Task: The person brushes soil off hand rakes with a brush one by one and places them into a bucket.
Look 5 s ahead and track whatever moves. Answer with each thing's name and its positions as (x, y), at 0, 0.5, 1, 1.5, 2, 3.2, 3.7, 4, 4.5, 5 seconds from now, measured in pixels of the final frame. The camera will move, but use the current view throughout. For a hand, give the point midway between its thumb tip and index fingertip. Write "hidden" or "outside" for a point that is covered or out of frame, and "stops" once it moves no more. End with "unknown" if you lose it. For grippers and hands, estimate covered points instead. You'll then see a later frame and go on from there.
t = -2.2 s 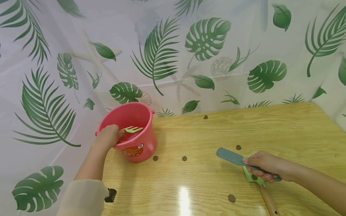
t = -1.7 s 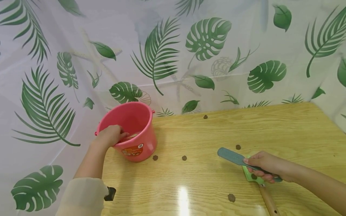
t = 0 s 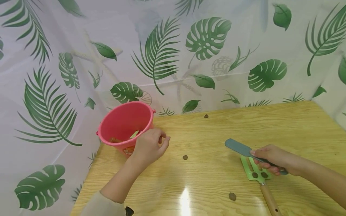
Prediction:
green hand rake with wooden handle: (262, 183) (262, 183) (262, 183) (262, 183) (262, 183) (262, 183) (262, 182) (263, 183) (258, 182) (254, 184)
gray-blue long-handled brush: (254, 155) (258, 154) (263, 153) (265, 152) (267, 150) (273, 147) (277, 145) stops
left hand: (172, 135) (183, 143) (199, 153) (212, 160) (225, 166) (250, 181) (255, 183) (258, 185) (254, 185) (249, 188)
right hand: (254, 154) (256, 153) (261, 152) unknown

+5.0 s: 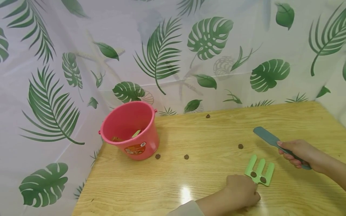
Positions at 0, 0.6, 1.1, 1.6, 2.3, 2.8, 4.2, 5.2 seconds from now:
green hand rake with wooden handle: (255, 184) (247, 176) (240, 172) (232, 161) (223, 153) (219, 150) (219, 147) (218, 152)
gray-blue long-handled brush: (280, 146) (282, 147) (281, 147) (280, 145) (272, 143) (263, 144) (239, 154) (242, 153)
left hand: (250, 189) (242, 178) (232, 174) (224, 163) (216, 155) (214, 154) (215, 152) (214, 156)
right hand: (275, 145) (277, 146) (276, 145) (274, 144) (267, 141) (260, 143) (238, 152) (241, 152)

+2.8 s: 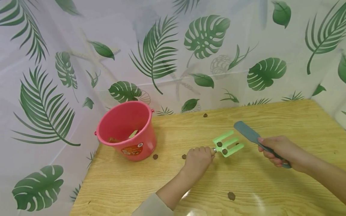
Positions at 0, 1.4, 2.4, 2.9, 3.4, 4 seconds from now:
green hand rake with wooden handle: (216, 150) (217, 146) (216, 151) (212, 153) (210, 154) (209, 154)
gray-blue long-handled brush: (261, 143) (236, 153) (240, 152) (250, 146) (254, 145) (255, 143)
left hand: (211, 153) (212, 152) (212, 155) (208, 158) stops
right hand: (257, 142) (236, 152) (239, 151) (248, 144) (251, 143) (251, 141)

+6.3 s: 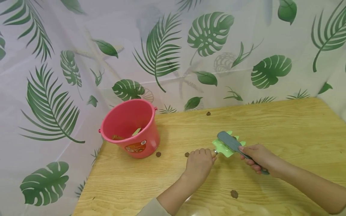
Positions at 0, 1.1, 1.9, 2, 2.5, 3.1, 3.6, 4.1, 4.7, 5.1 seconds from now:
green hand rake with wooden handle: (217, 151) (209, 148) (207, 151) (208, 153) (204, 147) (209, 150) (212, 151) (215, 153) stops
gray-blue long-handled brush: (242, 151) (255, 142) (259, 139) (258, 138) (253, 140) (246, 144) (239, 152) (234, 154) (239, 150) (240, 145)
left hand: (213, 154) (205, 152) (207, 155) (209, 156) (208, 150) (209, 150) (212, 152) stops
right hand: (240, 150) (251, 140) (255, 138) (255, 138) (250, 139) (245, 144) (239, 151) (235, 153) (239, 148) (240, 145)

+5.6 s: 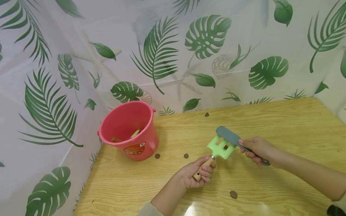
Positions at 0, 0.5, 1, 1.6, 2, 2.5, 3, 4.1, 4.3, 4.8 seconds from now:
green hand rake with wooden handle: (214, 156) (213, 161) (211, 162) (213, 162) (215, 161) (216, 159) (217, 158) (214, 161) (213, 162) (211, 164)
gray-blue long-handled brush: (241, 144) (248, 140) (251, 137) (252, 140) (246, 145) (239, 152) (236, 158) (239, 154) (240, 152) (242, 149)
right hand: (240, 144) (248, 140) (250, 137) (250, 140) (245, 145) (240, 151) (237, 157) (239, 153) (240, 151) (242, 149)

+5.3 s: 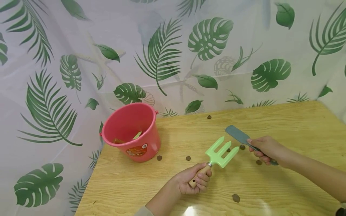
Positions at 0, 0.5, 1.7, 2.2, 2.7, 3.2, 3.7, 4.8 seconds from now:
green hand rake with wooden handle: (211, 164) (212, 164) (212, 161) (213, 161) (214, 163) (213, 166) (212, 167) (198, 161)
gray-blue long-handled brush: (250, 143) (252, 142) (243, 148) (238, 155) (234, 163) (239, 162) (244, 156) (257, 141)
left hand: (210, 162) (210, 163) (211, 161) (212, 160) (213, 162) (212, 165) (210, 165) (202, 162)
right hand: (248, 143) (250, 141) (242, 148) (238, 155) (236, 162) (239, 161) (244, 155) (255, 140)

